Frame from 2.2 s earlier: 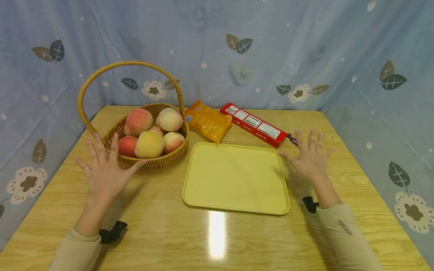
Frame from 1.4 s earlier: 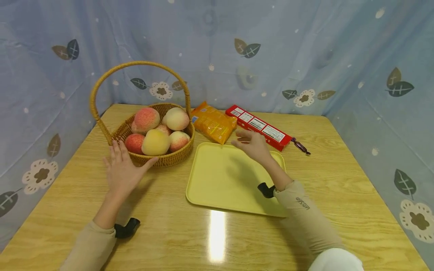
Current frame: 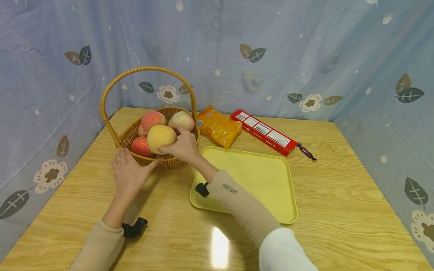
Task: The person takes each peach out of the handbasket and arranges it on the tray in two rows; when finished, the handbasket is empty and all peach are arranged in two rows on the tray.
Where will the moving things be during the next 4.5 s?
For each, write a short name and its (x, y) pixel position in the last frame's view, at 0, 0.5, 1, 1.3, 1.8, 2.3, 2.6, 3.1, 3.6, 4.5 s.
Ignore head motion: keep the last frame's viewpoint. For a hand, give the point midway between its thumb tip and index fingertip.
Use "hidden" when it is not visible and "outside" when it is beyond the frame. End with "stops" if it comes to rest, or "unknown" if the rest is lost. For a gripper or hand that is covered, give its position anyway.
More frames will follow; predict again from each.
yellow peach: (161, 139) (194, 129) (212, 152) stops
pink and cream peach: (183, 145) (183, 145) (183, 145) (183, 145) (183, 145) (183, 145) (183, 145) (182, 145) (181, 146) (203, 131)
right hand: (164, 136) (194, 128) (211, 149) (210, 149) (214, 149) (187, 139) (175, 142) (173, 148) (176, 145) (207, 129)

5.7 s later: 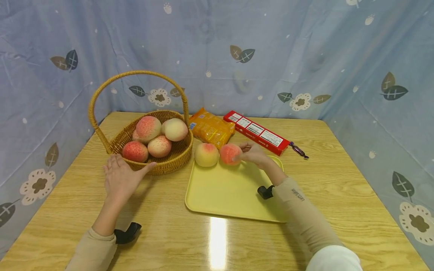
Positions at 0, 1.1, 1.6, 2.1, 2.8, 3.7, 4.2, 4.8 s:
pink and cream peach: (174, 129) (174, 129) (174, 129) (173, 129) (175, 131) (214, 124) (249, 140) (255, 155)
right hand: (237, 154) (233, 151) (195, 134) (179, 129) (176, 132) (218, 120) (254, 136) (257, 151)

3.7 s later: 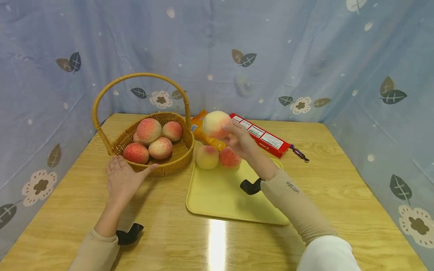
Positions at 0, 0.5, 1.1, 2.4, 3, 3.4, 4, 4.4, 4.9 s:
pink and cream peach: (217, 124) (252, 142) (256, 157) (254, 160) stops
right hand: (220, 122) (255, 138) (258, 153) (257, 158) (259, 158) (259, 155) (225, 139) (183, 137) (161, 143)

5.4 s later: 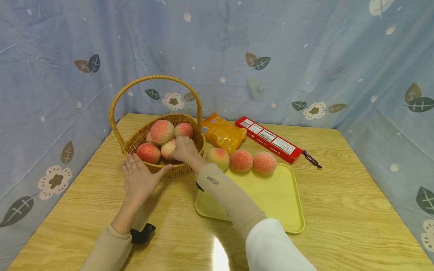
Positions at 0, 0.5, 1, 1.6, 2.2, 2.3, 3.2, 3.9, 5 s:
pale speckled peach: (171, 150) (179, 153) (190, 141) (233, 135) (284, 149) (288, 153) (287, 168) stops
right hand: (172, 150) (183, 153) (193, 136) (238, 133) (288, 145) (293, 149) (288, 166) (291, 163) (189, 142)

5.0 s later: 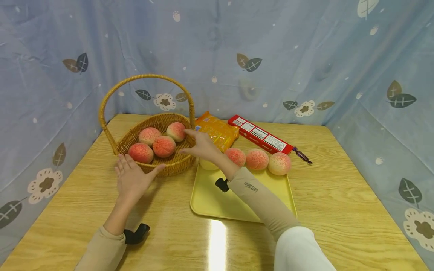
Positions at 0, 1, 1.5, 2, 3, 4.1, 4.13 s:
red-blushed peach: (163, 146) (164, 146) (166, 148) (166, 141) (200, 156) (207, 184) (207, 184)
right hand: (182, 140) (165, 144) (168, 151) (166, 139) (203, 155) (209, 186) (209, 186)

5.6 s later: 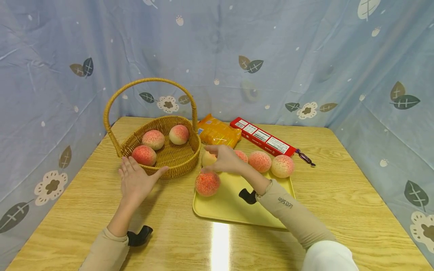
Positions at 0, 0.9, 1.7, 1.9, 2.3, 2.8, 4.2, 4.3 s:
deep red peach: (144, 156) (144, 156) (142, 156) (143, 156) (145, 156) (153, 146) (234, 168) (236, 171)
right hand: (202, 159) (155, 138) (142, 153) (142, 153) (143, 156) (152, 144) (239, 167) (242, 171)

